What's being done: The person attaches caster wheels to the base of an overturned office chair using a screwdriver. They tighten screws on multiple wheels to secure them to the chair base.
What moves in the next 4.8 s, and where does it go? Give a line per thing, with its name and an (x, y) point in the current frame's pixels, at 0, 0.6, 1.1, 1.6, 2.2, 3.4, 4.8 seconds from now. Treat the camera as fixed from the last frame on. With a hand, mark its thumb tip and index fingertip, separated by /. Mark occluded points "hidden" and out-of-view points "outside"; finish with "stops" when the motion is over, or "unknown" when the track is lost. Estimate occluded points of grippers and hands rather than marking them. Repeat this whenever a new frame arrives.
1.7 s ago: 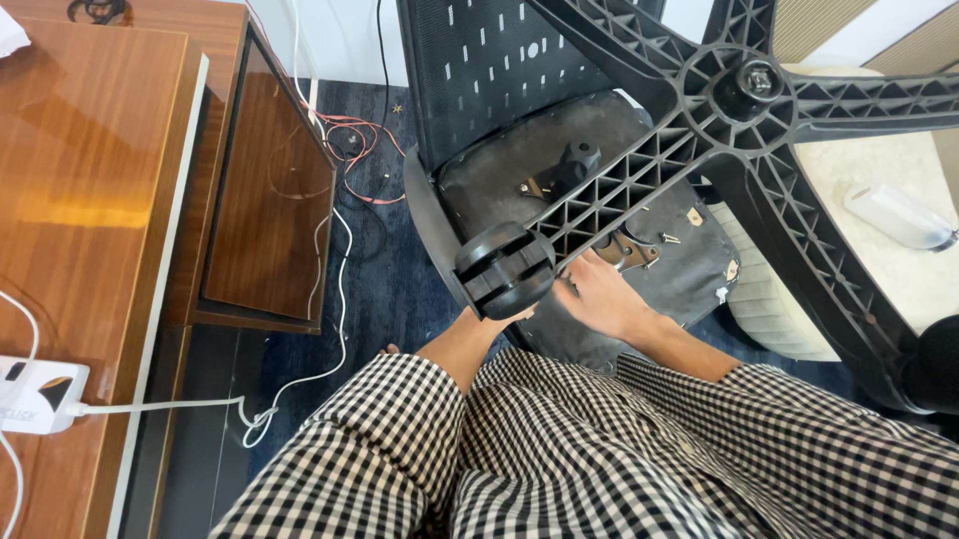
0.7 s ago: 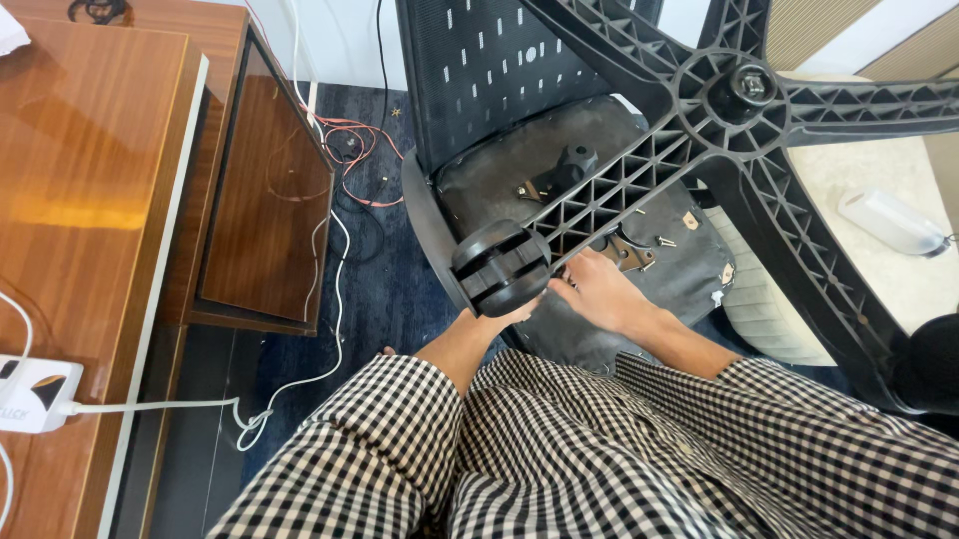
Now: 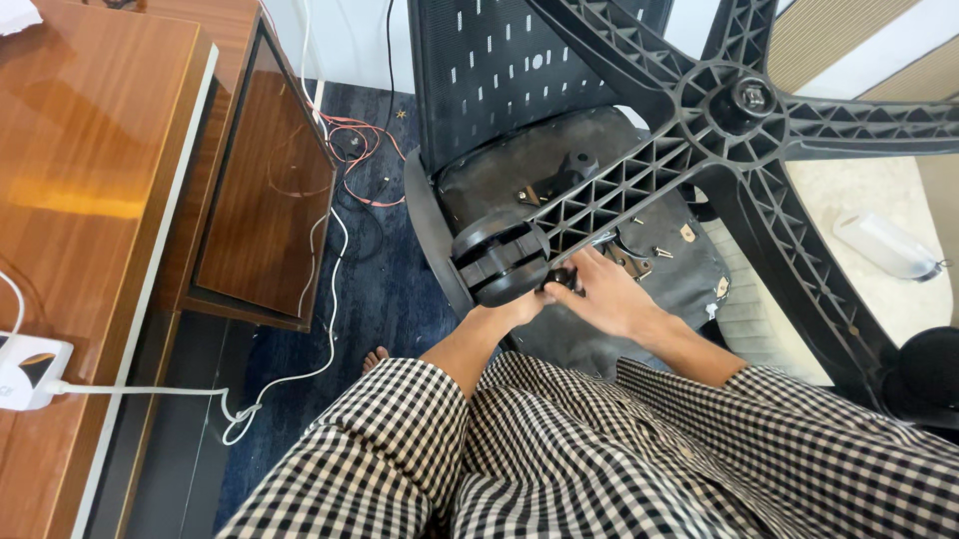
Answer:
black-handled screwdriver: (560, 279) (563, 279) (572, 285) (568, 287) hidden (502, 276) (545, 333)
black office chair: (610, 201) (610, 201) (610, 201) (610, 201) (610, 201) (610, 201) (611, 220)
left hand: (559, 298)/(560, 265) (553, 286)/(551, 264) (550, 286)/(548, 264) (551, 287)/(552, 264) (541, 273)/(536, 262) (515, 284)/(506, 269) (552, 357)/(541, 352)
right hand: (552, 289)/(565, 265) (555, 290)/(557, 279) (560, 289)/(563, 267) (550, 291)/(561, 265) (582, 277)/(595, 262) (595, 304)/(602, 300) (558, 316)/(552, 309)

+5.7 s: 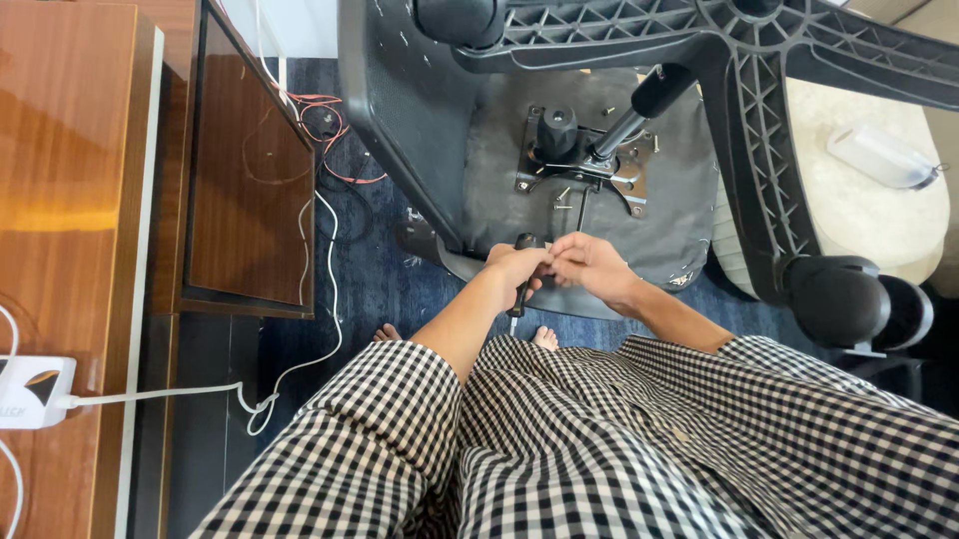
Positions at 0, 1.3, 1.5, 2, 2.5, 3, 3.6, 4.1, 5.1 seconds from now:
black-handled screwdriver: (521, 284) (606, 251) (592, 241) (584, 242) (616, 206) (591, 229) (585, 246) (591, 248) (603, 244)
small metal screw: (548, 247) (542, 221) (558, 254) (560, 251) hidden hidden hidden hidden hidden
left hand: (553, 258)/(549, 263) (540, 229)/(538, 222) (557, 261)/(554, 252) (560, 258)/(558, 247) (545, 268)/(546, 265) (544, 267)/(534, 259) (545, 264)/(533, 256) (544, 261)/(533, 254) (563, 266)/(572, 236)
right hand: (556, 265)/(552, 256) (593, 244)/(593, 258) (573, 250)/(576, 252) (563, 255)/(566, 250) (609, 212)/(604, 204) (580, 244)/(585, 233) (574, 258)/(577, 246) (581, 260)/(585, 244) (574, 252)/(599, 249)

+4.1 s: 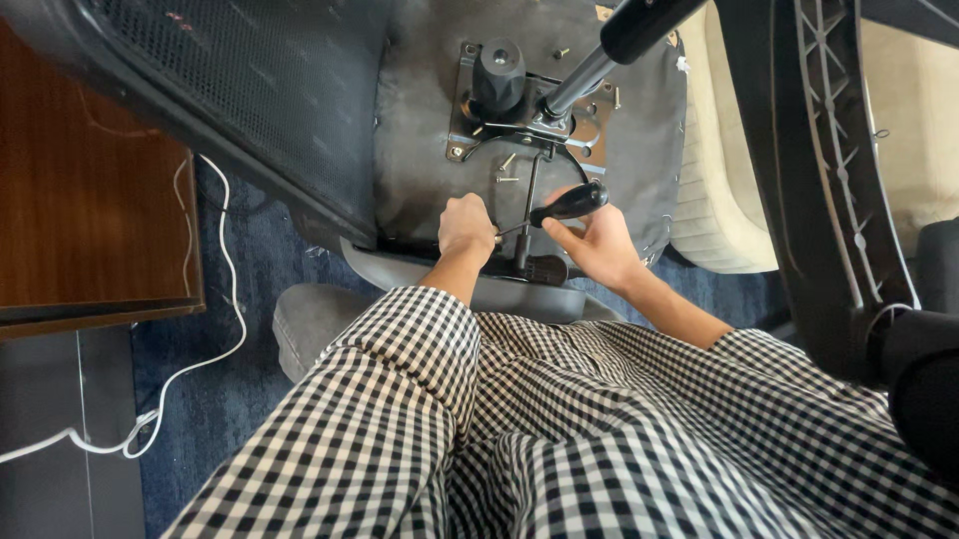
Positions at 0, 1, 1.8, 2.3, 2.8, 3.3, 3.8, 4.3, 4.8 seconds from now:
black-handled screwdriver: (557, 210) (571, 205) (549, 202) (520, 218) (533, 221) (524, 217) stops
left hand: (494, 229)/(481, 221) (523, 234)/(533, 197) (540, 227)/(537, 184) (525, 243)/(513, 202) (530, 245)/(525, 214) (528, 240)/(512, 208) stops
right hand: (547, 226)/(550, 205) (538, 216)/(565, 212) (573, 229)/(559, 180) (551, 225)/(542, 194) (535, 240)/(550, 201) (528, 240)/(535, 200) (532, 245)/(524, 204) (535, 234)/(526, 198) (532, 237)/(535, 194)

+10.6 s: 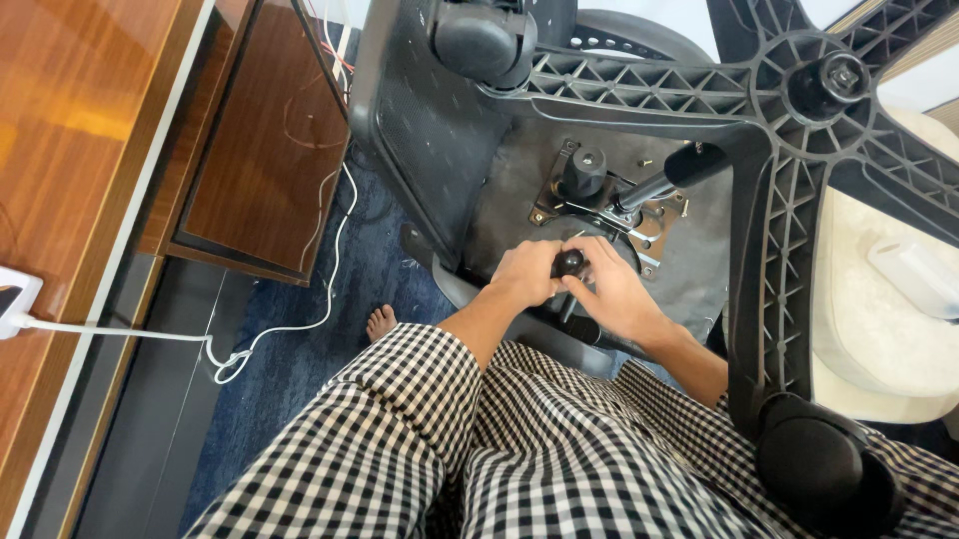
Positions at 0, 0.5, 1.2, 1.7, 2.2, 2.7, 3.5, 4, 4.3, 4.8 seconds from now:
black-handled screwdriver: (569, 264) (567, 263) (564, 266) (567, 274) (575, 270) (580, 265) stops
left hand: (564, 287)/(562, 257) (563, 286)/(556, 257) (557, 286)/(560, 251) (564, 298)/(564, 267) (561, 289)/(569, 263) (571, 286)/(576, 258) (575, 279)/(584, 249) (580, 285)/(579, 252) (580, 291)/(577, 263) (574, 284)/(580, 253)
right hand: (566, 282)/(567, 249) (567, 282)/(567, 250) (560, 283)/(575, 254) (554, 287)/(577, 263) (552, 288)/(569, 251) (568, 284)/(580, 249) (571, 279)/(585, 246) (573, 284)/(585, 249) stops

